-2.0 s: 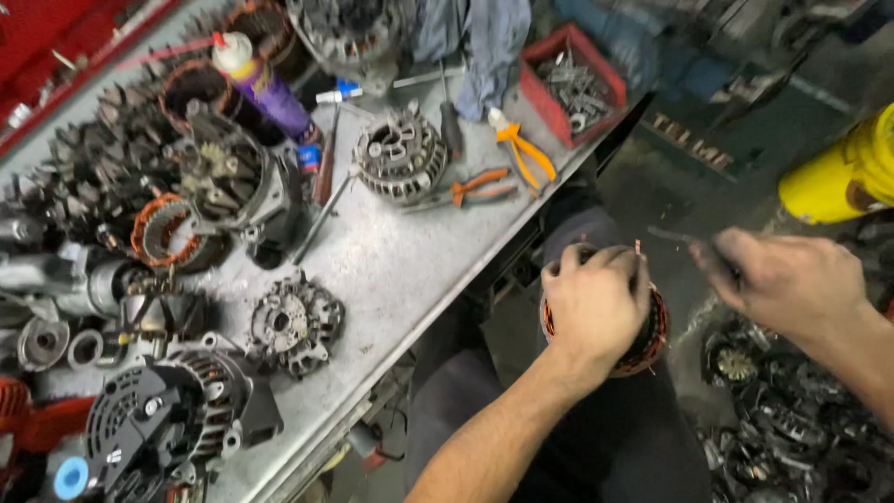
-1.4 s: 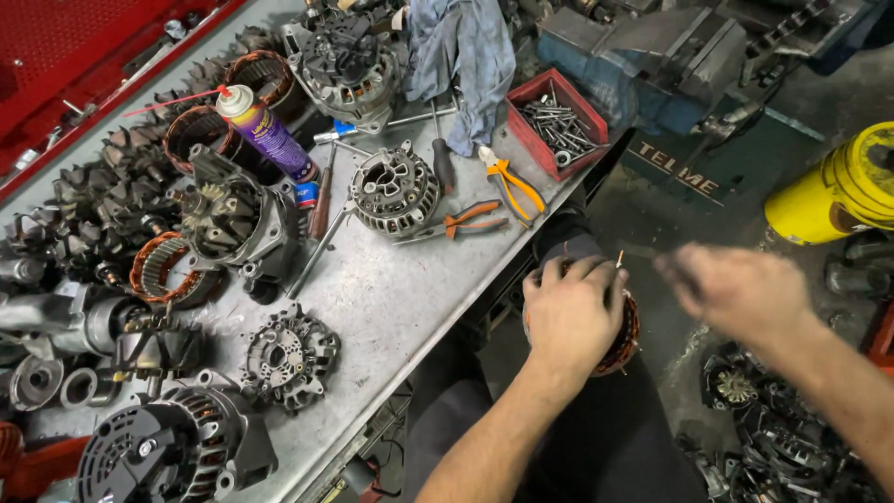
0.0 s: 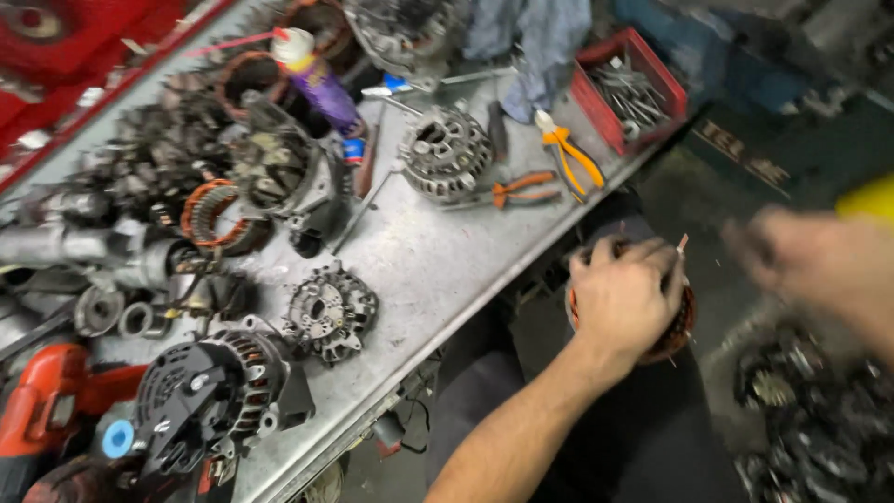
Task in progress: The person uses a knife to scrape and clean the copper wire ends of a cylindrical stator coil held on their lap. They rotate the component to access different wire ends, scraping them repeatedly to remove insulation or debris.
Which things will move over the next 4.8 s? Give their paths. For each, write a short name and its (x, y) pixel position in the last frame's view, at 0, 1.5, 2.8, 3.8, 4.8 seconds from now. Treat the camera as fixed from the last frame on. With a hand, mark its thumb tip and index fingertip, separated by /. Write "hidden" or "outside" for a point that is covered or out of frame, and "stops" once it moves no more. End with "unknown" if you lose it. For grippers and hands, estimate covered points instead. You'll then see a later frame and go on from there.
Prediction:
copper-wound stator ring: (631, 307) (619, 316) (617, 316) (623, 314) (696, 353)
yellow-handled knife: (745, 245) (717, 227) (716, 237) (739, 313) (788, 335)
left hand: (681, 266)/(668, 255) (644, 281)/(647, 268) (647, 281)/(648, 268) (624, 284)/(639, 263) (720, 314)/(710, 305)
right hand: (731, 245)/(765, 245) (706, 231)/(744, 235) (700, 248)/(736, 252) (682, 329)/(728, 347) (789, 351)/(803, 340)

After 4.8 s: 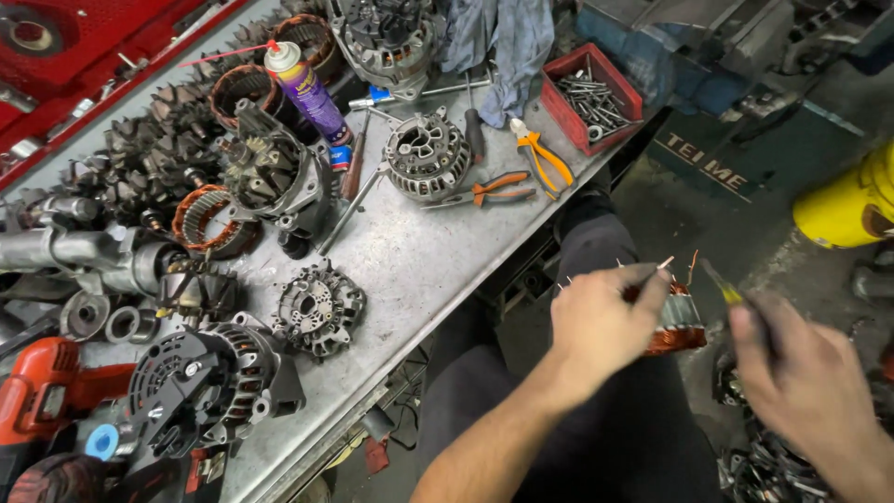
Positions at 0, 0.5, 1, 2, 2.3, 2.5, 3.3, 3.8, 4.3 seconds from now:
copper-wound stator ring: (650, 316) (639, 326) (662, 335) (629, 333) (626, 324) (610, 320) (614, 320) (610, 318) (597, 314)
yellow-handled knife: (735, 300) (760, 319) (740, 308) (785, 267) (696, 340) (687, 370) (713, 264) (695, 269) (662, 281)
left hand: (665, 277)/(659, 273) (697, 307)/(681, 307) (691, 304)/(678, 306) (638, 302)/(624, 297) (643, 288)/(627, 280) (622, 266)/(610, 258) (652, 293)/(644, 279) (644, 285)/(641, 273) (616, 277)/(613, 268)
right hand: (735, 314)/(749, 305) (768, 361)/(748, 331) (750, 322)/(730, 322) (767, 261)/(789, 266) (721, 312)/(673, 321) (712, 356)/(665, 348) (674, 293)/(683, 263) (674, 269)/(695, 258) (649, 282)/(704, 284)

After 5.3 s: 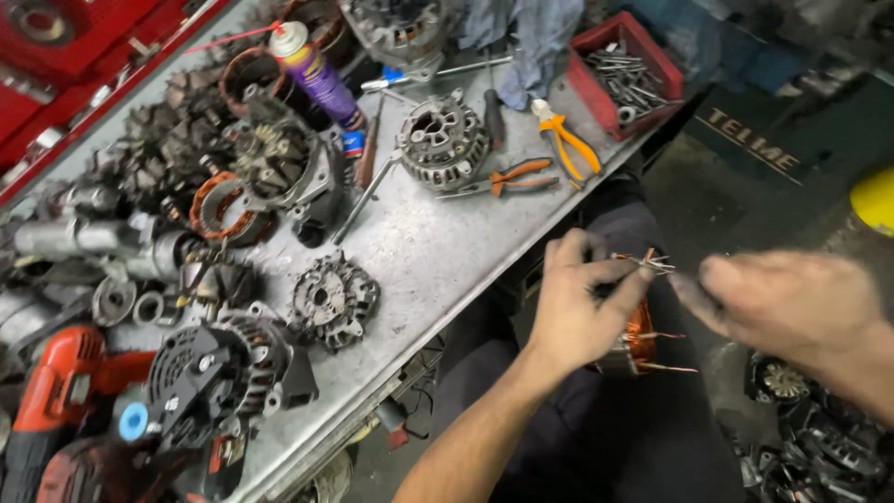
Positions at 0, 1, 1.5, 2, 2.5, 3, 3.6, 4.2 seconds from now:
copper-wound stator ring: (617, 316) (638, 319) (646, 316) (643, 311) hidden hidden (630, 309) (597, 308)
yellow-handled knife: (694, 282) (749, 268) (759, 277) (767, 248) (768, 282) (809, 238) (762, 237) (737, 208)
left hand: (646, 281)/(640, 268) (672, 286)/(665, 274) (686, 288)/(681, 273) (679, 279)/(672, 265) (709, 284)/(689, 273) (713, 292)/(695, 283) (664, 276)/(656, 261) (609, 278)/(599, 252)
right hand: (681, 283)/(748, 291) (732, 288)/(787, 276) (763, 282)/(785, 264) (749, 261)/(793, 255) (768, 292)/(786, 268) (800, 247)/(839, 255) (743, 244)/(791, 252) (723, 210)/(758, 227)

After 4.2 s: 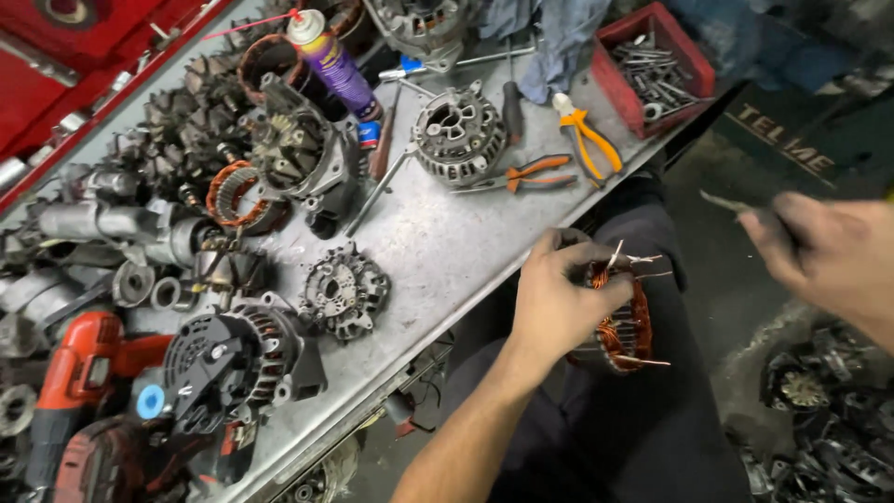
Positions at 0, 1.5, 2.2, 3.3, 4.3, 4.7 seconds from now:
copper-wound stator ring: (609, 316) (660, 358) (665, 356) (679, 356) stops
yellow-handled knife: (761, 219) (724, 277) (791, 333) (727, 300) (748, 291) (737, 293)
left hand: (623, 286)/(613, 258) (658, 302)/(660, 293) (662, 299)/(664, 292) (674, 298)/(673, 287) stops
right hand: (746, 221)/(782, 240) (716, 298)/(745, 289) (754, 339)/(783, 329) (728, 294)/(757, 291) (729, 307)/(771, 287) (725, 309)/(781, 296)

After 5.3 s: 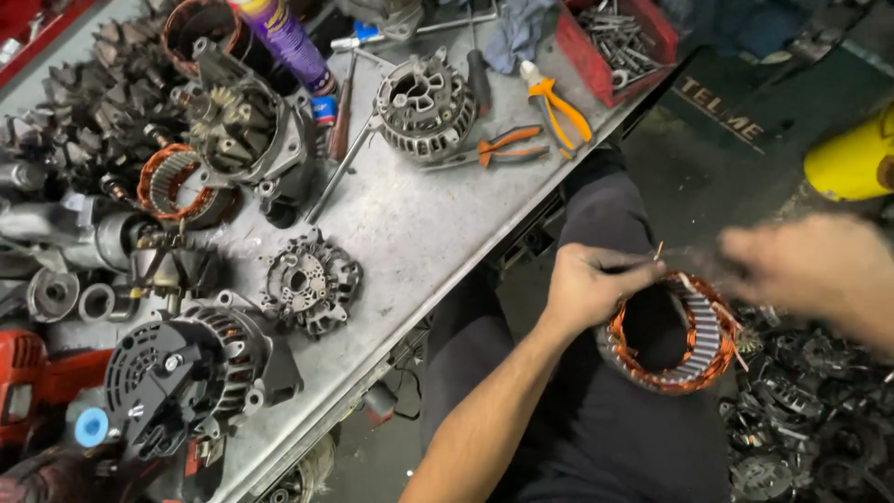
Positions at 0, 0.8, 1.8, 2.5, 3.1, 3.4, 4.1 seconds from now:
yellow-handled knife: (717, 260) (704, 261) (697, 265) (732, 240) (671, 260) (674, 217) (714, 296)
left hand: (656, 268)/(650, 261) (657, 267)/(650, 255) (661, 267)/(655, 254) (637, 273)/(636, 261) (632, 281)/(631, 269) (630, 282)/(630, 271) (631, 291)/(634, 275)
right hand: (713, 279)/(749, 259) (714, 279)/(751, 254) (723, 281)/(751, 253) (713, 270)/(734, 243) (676, 274)/(695, 246) (666, 239)/(698, 219) (714, 305)/(714, 312)

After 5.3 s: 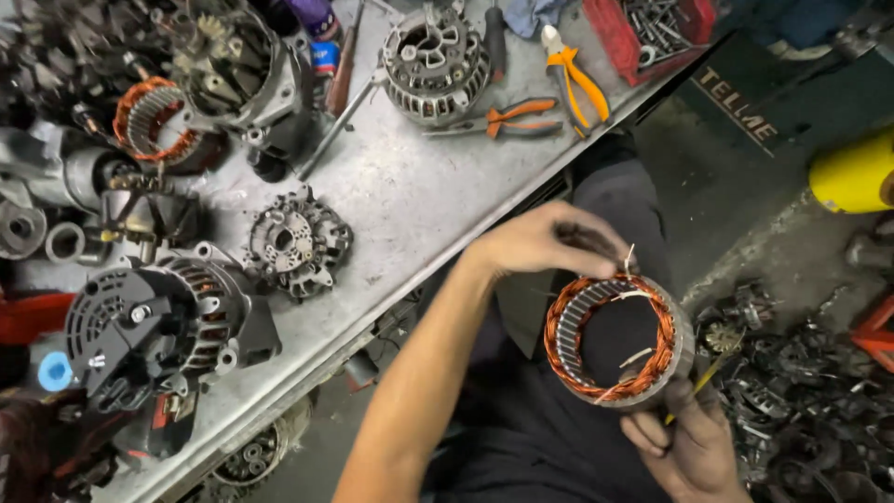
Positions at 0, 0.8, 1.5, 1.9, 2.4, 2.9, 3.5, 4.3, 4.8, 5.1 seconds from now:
copper-wound stator ring: (617, 341) (630, 326) (620, 342) (638, 350) (630, 349) (624, 357) (607, 343) (644, 359) (661, 379) (657, 375)
yellow-handled knife: (697, 386) (694, 381) (788, 344) (705, 299) (707, 299) (774, 287) (702, 310) (795, 243) (821, 288) (773, 330)
left hand: (609, 274)/(627, 259) (645, 245)/(656, 229) (655, 307)/(666, 285) (668, 299)/(669, 286) (660, 301)/(659, 288) (642, 304)/(656, 271) (616, 291)/(613, 274) (683, 310)/(689, 299) (718, 344)/(716, 329) (709, 340)/(711, 328)
right hand: (690, 378)/(662, 357) (698, 366)/(658, 335) (767, 343)/(769, 339) (700, 290)/(746, 299) (700, 292)/(745, 298) (759, 302)/(757, 274) (673, 336)/(661, 309) (767, 276)/(808, 288) (760, 311)/(802, 311) (750, 321)/(780, 317)

